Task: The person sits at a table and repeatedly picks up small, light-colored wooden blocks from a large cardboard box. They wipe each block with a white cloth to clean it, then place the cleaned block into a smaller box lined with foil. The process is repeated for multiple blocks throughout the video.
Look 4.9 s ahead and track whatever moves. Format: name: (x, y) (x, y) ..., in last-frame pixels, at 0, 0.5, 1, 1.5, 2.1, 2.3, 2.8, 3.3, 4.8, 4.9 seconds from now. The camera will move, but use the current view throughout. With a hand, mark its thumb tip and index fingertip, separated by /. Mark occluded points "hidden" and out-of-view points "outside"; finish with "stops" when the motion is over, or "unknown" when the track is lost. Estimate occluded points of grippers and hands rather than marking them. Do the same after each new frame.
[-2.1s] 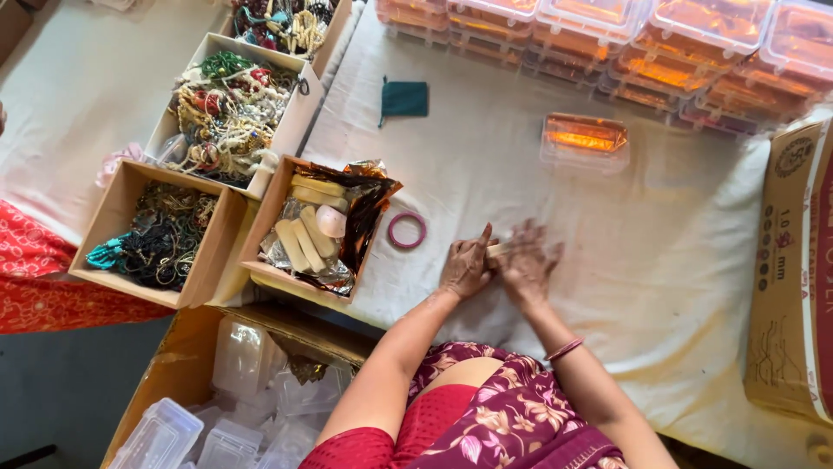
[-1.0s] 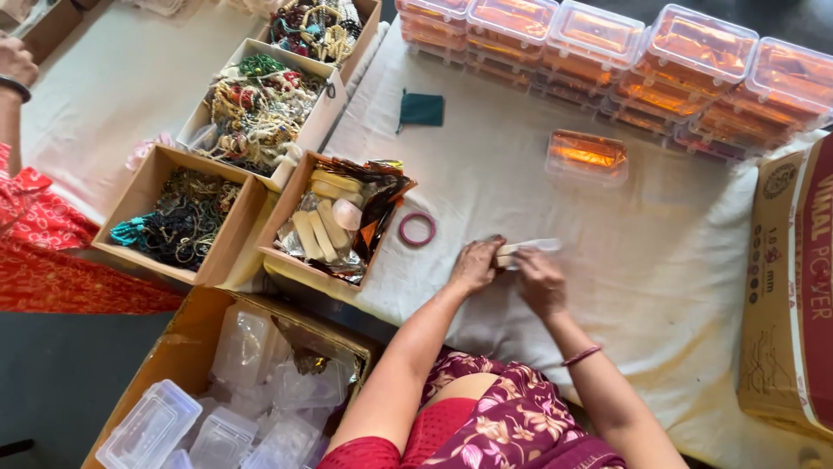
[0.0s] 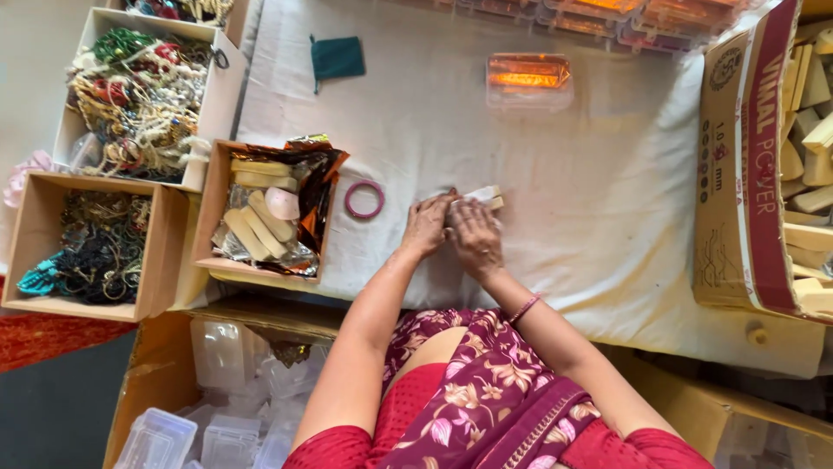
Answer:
white cloth: (476, 198) (470, 194) (481, 203) (489, 198) (522, 194) (498, 194) (515, 188) (506, 166) (480, 162) (483, 164)
light wooden block: (484, 194) (479, 200) (464, 210) (468, 206) (511, 197) (480, 200) (476, 169) (494, 201) hidden hidden
light wooden block: (492, 205) (486, 207) (458, 232) (483, 238) (572, 218) (536, 212) (516, 187) (525, 205) stops
left hand: (449, 232)/(457, 197) (445, 233)/(449, 201) (445, 262)/(446, 222) outside/(426, 438) (537, 307)/(551, 278) (526, 217)/(540, 191) (461, 187)/(467, 160) (485, 200)/(498, 195) (458, 157)/(487, 158) (456, 154)/(489, 156)
right hand: (452, 230)/(456, 205) (452, 225)/(449, 208) (473, 233)/(462, 218) (476, 225)/(469, 215) (521, 216)/(508, 208) (497, 216)/(484, 209) (519, 193)/(514, 185) (505, 166)/(510, 147) (471, 180)/(470, 156) (474, 181)/(474, 158)

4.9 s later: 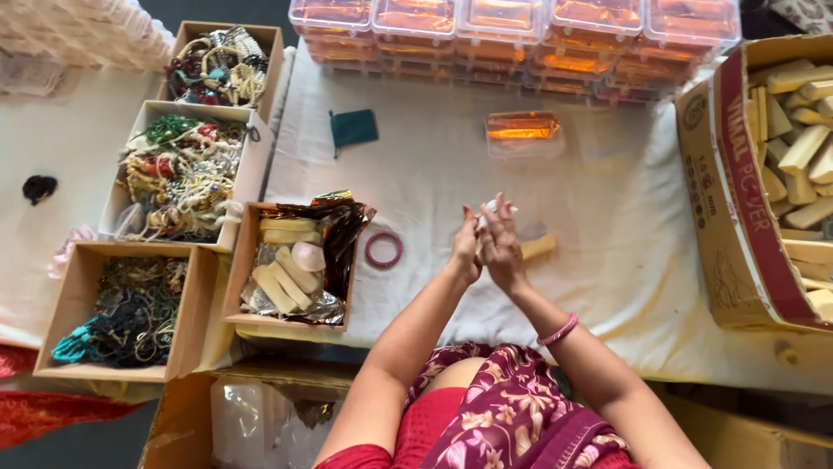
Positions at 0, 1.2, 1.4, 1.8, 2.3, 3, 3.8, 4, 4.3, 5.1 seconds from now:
white cloth: (491, 212) (475, 237) (473, 241) (516, 223) (499, 207) (501, 210) (498, 227) (514, 209) (523, 242) (482, 247)
light wooden block: hidden (490, 253) (471, 227) (489, 230) (482, 237) (482, 231) (476, 225) (488, 242) (472, 225) hidden
light wooden block: (534, 248) (534, 248) (534, 248) (534, 248) (534, 248) (534, 248) (534, 248) (534, 248) (527, 236) (492, 217)
left hand: (465, 206)/(495, 206) (490, 238)/(498, 236) (465, 215)/(480, 223) (478, 215)/(490, 209) (479, 212)/(489, 206) (478, 210)/(492, 211) (471, 208)/(480, 202) (487, 219)/(499, 221) (479, 229)/(472, 210) (474, 214)/(481, 209)
right hand: (484, 228)/(482, 208) (506, 218)/(503, 211) (477, 257)/(479, 230) (515, 223)/(519, 205) (494, 222)/(501, 200) (483, 239)/(490, 212) (499, 242)/(497, 221) (507, 229)/(510, 207) (527, 254)/(520, 233) (483, 269)/(481, 251)

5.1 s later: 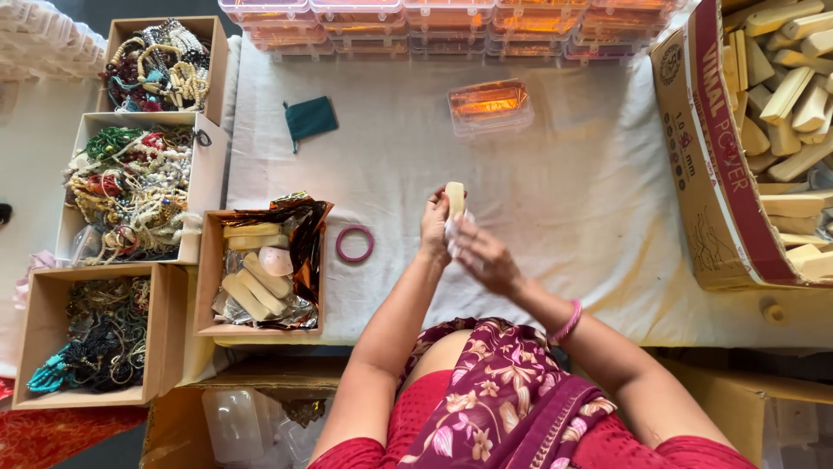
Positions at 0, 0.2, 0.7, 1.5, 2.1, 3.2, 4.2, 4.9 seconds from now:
white cloth: (454, 232) (465, 234) (465, 214) (474, 208) (482, 221) (519, 236) (513, 232) (493, 211)
light wooden block: hidden hidden hidden hidden (441, 212) (470, 214) (481, 230) (472, 221)
light wooden block: (454, 206) (446, 214) (450, 208) (449, 219) (481, 233) (480, 234) (478, 232) (478, 219)
left hand: (445, 196)/(452, 190) (434, 195)/(450, 193) (432, 187)/(463, 194) (445, 197)/(453, 188) (450, 223)/(442, 199) (447, 206)/(458, 213) (471, 259)/(467, 215) (472, 246)/(459, 220)
right hand: (458, 254)/(453, 236) (473, 248)/(468, 239) (454, 251)/(451, 223) (471, 226)/(472, 203) (482, 214)/(483, 202) (495, 249)/(495, 233) (507, 215)/(498, 204) (475, 238)/(489, 195)

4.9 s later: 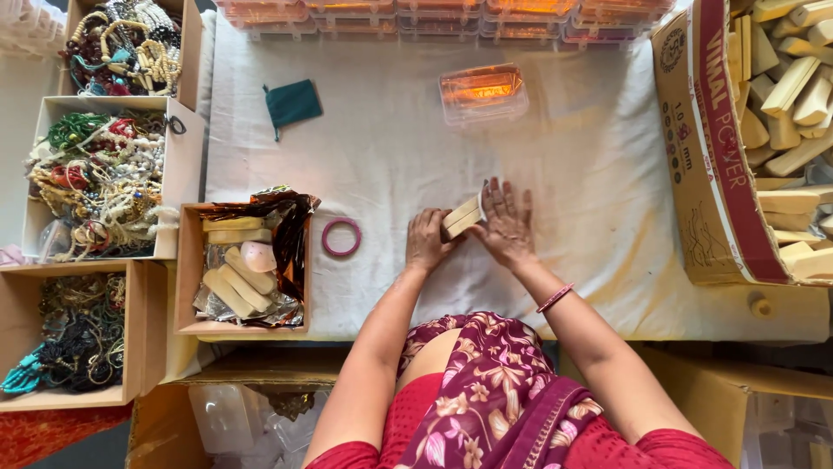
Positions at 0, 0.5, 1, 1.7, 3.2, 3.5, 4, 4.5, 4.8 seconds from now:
white cloth: (483, 203) (451, 206) (460, 212) (451, 214) (454, 219) (449, 210) (454, 207) (460, 201) (441, 207)
light wooden block: (461, 212) (472, 200) (482, 197) (470, 203) (465, 202) (467, 198) (455, 203) (441, 209) (460, 200)
light wooden block: (465, 223) (479, 209) (489, 206) (476, 212) (475, 207) (477, 203) (462, 211) (446, 220) (470, 207)
left hand: (460, 239)/(447, 211) (452, 239)/(444, 211) (453, 238)/(445, 211) (442, 235)/(442, 209) (446, 204)/(464, 211) (447, 204)/(464, 212) (455, 225)/(438, 188) (449, 238)/(420, 191) (438, 228)/(418, 188)
right hand: (464, 230)/(479, 186) (437, 258)/(449, 210) (446, 252)/(454, 209) (445, 237)/(443, 221) (441, 254)/(442, 212) (439, 246)/(443, 207) (448, 219)/(450, 200) (446, 229)/(449, 188) (423, 242)/(429, 205)

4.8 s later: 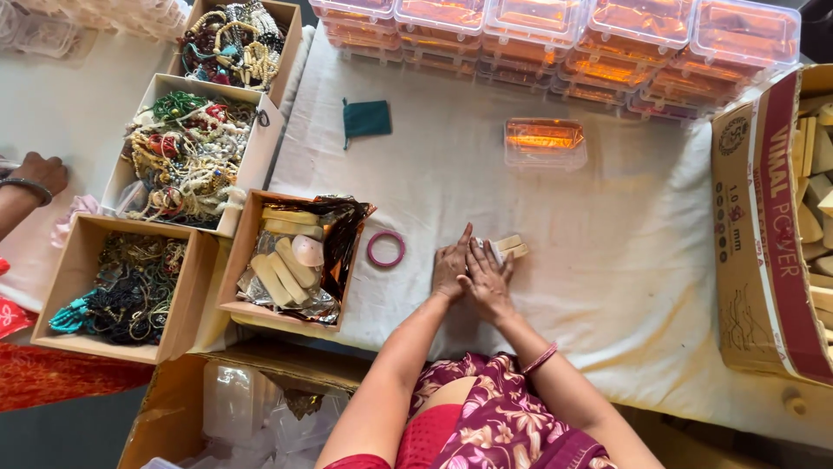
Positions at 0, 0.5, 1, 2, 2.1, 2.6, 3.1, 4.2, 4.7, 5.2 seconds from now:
white cloth: (484, 246) (497, 241) (521, 244) (497, 236) (506, 241) (490, 258) (481, 254) (494, 262) (498, 249) (491, 252)
light wooden block: (504, 244) (499, 246) (494, 249) (492, 234) (491, 242) (500, 245) (509, 248) (501, 252) (480, 274) (472, 254)
light wooden block: (512, 253) (504, 261) (496, 271) hidden hidden hidden (517, 262) (513, 264) (487, 291) (482, 271)
left hand: (476, 266)/(466, 224) (481, 264)/(473, 215) (481, 266)/(479, 237) (490, 242)/(503, 241) (487, 238)/(498, 232) (486, 265)/(484, 243) (479, 278)/(475, 246) (484, 251)/(499, 259) (485, 253)/(497, 261) (486, 266)/(460, 225)
right hand: (460, 276)/(473, 243) (476, 264)/(484, 233) (527, 253)/(518, 231) (486, 250)/(501, 224) (490, 251)/(503, 231) (504, 270)/(497, 245) (463, 290)/(482, 248) (472, 300)/(480, 259) (478, 276)/(484, 247) (477, 269)/(487, 235)

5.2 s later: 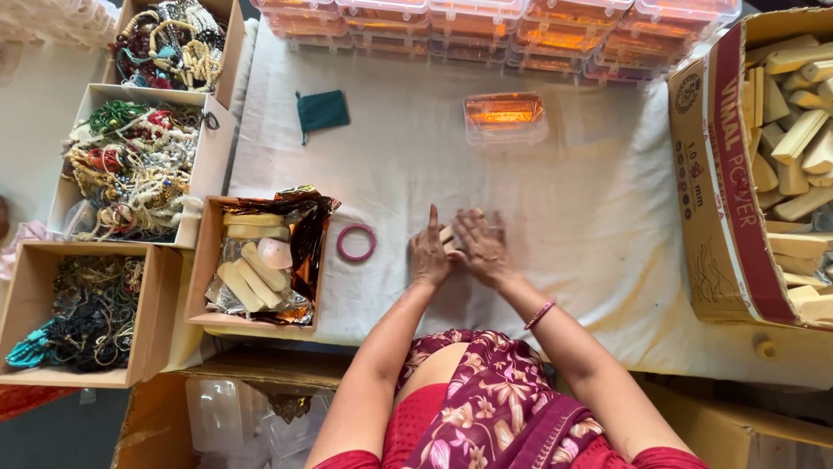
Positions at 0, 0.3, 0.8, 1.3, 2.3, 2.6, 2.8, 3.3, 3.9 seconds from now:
white cloth: (465, 230) (461, 233) (483, 218) (489, 216) (503, 212) (501, 240) (467, 220) (506, 228) (472, 224)
light wooden block: (446, 234) (472, 222) (447, 237) (457, 236) (518, 213) (476, 223) (455, 222) (497, 222) (528, 246)
light wooden block: (452, 248) (477, 225) (448, 237) (458, 246) (476, 250) (482, 252) (482, 252) (482, 252) (467, 223)
left hand: (462, 245)/(431, 207) (453, 250)/(427, 214) (458, 250)/(426, 212) (464, 257)/(436, 213) (493, 235)/(492, 220) (466, 211)/(456, 196) (442, 200)/(454, 198) (473, 211)/(463, 194) (455, 192)/(461, 191)
right hand: (453, 249)/(459, 214) (436, 264)/(442, 224) (450, 252)/(451, 214) (467, 229)/(472, 212) (487, 236)/(492, 213) (501, 212)/(493, 216) (458, 237)/(471, 204) (501, 233)/(504, 223) (462, 242)/(467, 217)

